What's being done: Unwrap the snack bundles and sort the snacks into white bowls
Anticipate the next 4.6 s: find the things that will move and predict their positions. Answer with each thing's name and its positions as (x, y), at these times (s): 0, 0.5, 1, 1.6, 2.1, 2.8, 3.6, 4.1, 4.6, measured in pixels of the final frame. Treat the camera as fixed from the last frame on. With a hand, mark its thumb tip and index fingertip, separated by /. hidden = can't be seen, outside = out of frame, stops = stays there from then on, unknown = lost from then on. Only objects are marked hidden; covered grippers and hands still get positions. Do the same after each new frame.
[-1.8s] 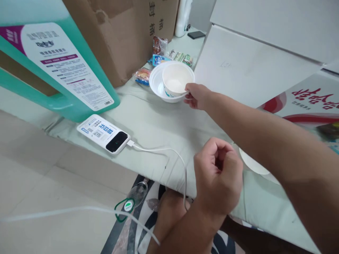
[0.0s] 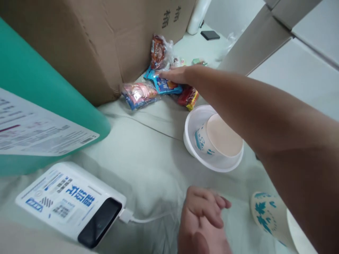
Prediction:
bundle of blue snack packets: hidden (182, 130) (192, 146) (243, 148) hidden outside outside outside outside
green and white snack pack: hidden (167, 91) (176, 94) stops
light blue snack pack: (166, 100) (158, 123) (215, 157) stops

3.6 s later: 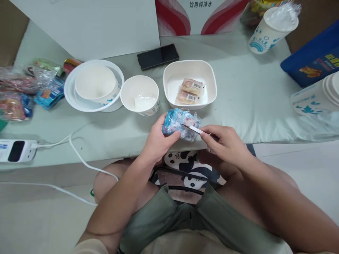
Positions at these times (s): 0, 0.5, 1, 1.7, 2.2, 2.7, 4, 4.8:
bundle of blue snack packets: (180, 123) (185, 126) (185, 128) (198, 130) (198, 130) (198, 130) (201, 135) (251, 115)
clear plastic wrap from blue packets: hidden hidden hidden (210, 130) (184, 128) (197, 139) (184, 141) (189, 142)
white utility knife: (197, 131) (234, 114) (246, 115) stops
left hand: (183, 130)/(177, 115) (186, 131)/(175, 118) (177, 130)/(178, 126) (158, 120)/(163, 124) (165, 122)/(167, 119) (165, 131)/(165, 133) (175, 125)/(189, 127) (163, 122)/(165, 123)
right hand: (200, 133)/(195, 137) (236, 117)/(235, 116) (195, 133)/(186, 116) (244, 120)/(232, 117) (214, 126)/(209, 128) (215, 160)/(210, 164) (200, 144)/(195, 121) (257, 118)/(247, 105)

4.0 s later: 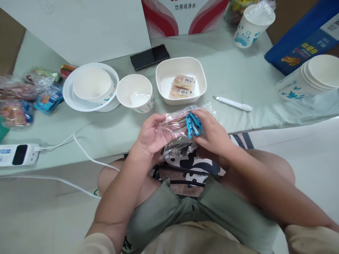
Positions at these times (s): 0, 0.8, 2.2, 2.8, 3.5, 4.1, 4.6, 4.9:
bundle of blue snack packets: (194, 125) (234, 100) (173, 79) stops
clear plastic wrap from blue packets: (177, 131) (183, 132) (186, 130) (180, 131) (173, 125) (166, 140) (161, 149) (154, 146)
left hand: (168, 116)/(181, 117) (158, 116)/(160, 116) (152, 120)/(151, 117) (144, 105)/(151, 117) (134, 99)/(146, 112) (137, 110)/(155, 133) (137, 115)/(146, 149) (113, 109)/(136, 142)
right hand: (194, 134)/(188, 112) (240, 102)/(231, 92) (223, 105)/(219, 104) (219, 106)/(221, 110) (209, 113)/(206, 103) (187, 117)/(184, 120) (177, 129)/(175, 121) (180, 122)/(186, 120)

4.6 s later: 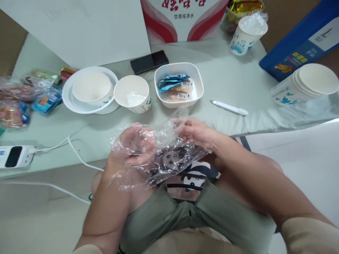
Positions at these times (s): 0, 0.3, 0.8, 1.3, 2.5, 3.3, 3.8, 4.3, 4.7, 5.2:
clear plastic wrap from blue packets: (159, 152) (152, 149) (170, 132) (177, 124) (179, 126) (159, 165) (180, 127) (180, 134) (177, 141) (182, 130)
left hand: (135, 117)/(143, 152) (111, 111)/(133, 144) (143, 114)/(143, 112) (138, 122)/(136, 124) (146, 127)/(141, 107) (156, 158)/(157, 146) (140, 118)/(151, 102) (170, 125)/(172, 123) (168, 129)/(167, 125) (173, 131)/(173, 124)
right hand: (174, 132)/(173, 124) (178, 125)/(183, 123) (199, 119)/(199, 116) (215, 118)/(218, 114) (219, 112)/(219, 106) (183, 136)/(173, 127) (181, 135)/(188, 132) (195, 126)/(192, 126) (199, 129)/(189, 134) (186, 128)/(191, 126)

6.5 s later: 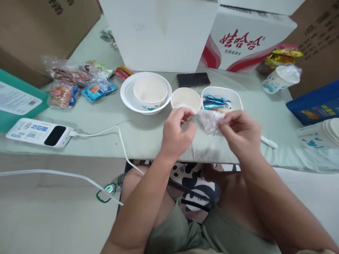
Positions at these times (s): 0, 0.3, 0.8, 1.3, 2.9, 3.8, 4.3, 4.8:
white round plastic bowl: (146, 95) (146, 95) (146, 95) (142, 94) (99, 103) stops
paper cup with teal print: (150, 92) (150, 92) (150, 92) (144, 93) (97, 94) stops
clear plastic wrap from blue packets: (209, 122) (193, 97) (187, 97) stops
bundle of red and yellow snack sticks: (123, 73) (123, 73) (123, 73) (123, 73) (210, 120) (192, 122) (199, 122) (196, 119)
clear plastic wrap from red sticks: hidden hidden hidden hidden (205, 125) (209, 125) (216, 125) (214, 123)
white utility knife: (268, 141) (268, 141) (268, 141) (268, 141) (268, 141) (262, 132) (249, 133) (231, 135)
left hand: (190, 125)/(194, 121) (182, 125)/(179, 126) (172, 119)/(168, 123) (158, 118)/(154, 122) (200, 129)/(194, 116) (214, 130)/(203, 113) (216, 134)/(210, 124) (213, 134)/(208, 126)
right hand: (217, 120)/(223, 124) (189, 100)/(189, 101) (179, 96)/(176, 97) (150, 115)/(149, 117) (205, 140)/(202, 122) (257, 133)/(261, 132) (244, 137)/(233, 143) (226, 136)/(222, 151)

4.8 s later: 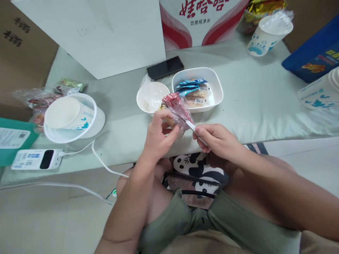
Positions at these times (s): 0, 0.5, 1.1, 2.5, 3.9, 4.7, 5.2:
bundle of red and yellow snack sticks: (176, 111) (179, 115) (188, 130) (189, 130) (186, 139) (200, 98) (200, 98)
clear plastic wrap from red sticks: (177, 115) (179, 118) (188, 129) (180, 129) (165, 142) (176, 145) (191, 137)
white utility knife: (191, 126) (213, 124) (226, 123) stops
left hand: (180, 127)/(171, 120) (188, 127)/(166, 112) (180, 128)/(178, 126) (159, 128)/(154, 129) (153, 118)/(155, 122) (158, 123)/(154, 131) (153, 112)/(156, 127)
right hand: (190, 127)/(195, 142) (217, 127)/(216, 128) (200, 141)/(192, 130) (211, 141)/(210, 146) (191, 146)/(181, 133) (204, 123)/(203, 101) (232, 107)/(230, 116)

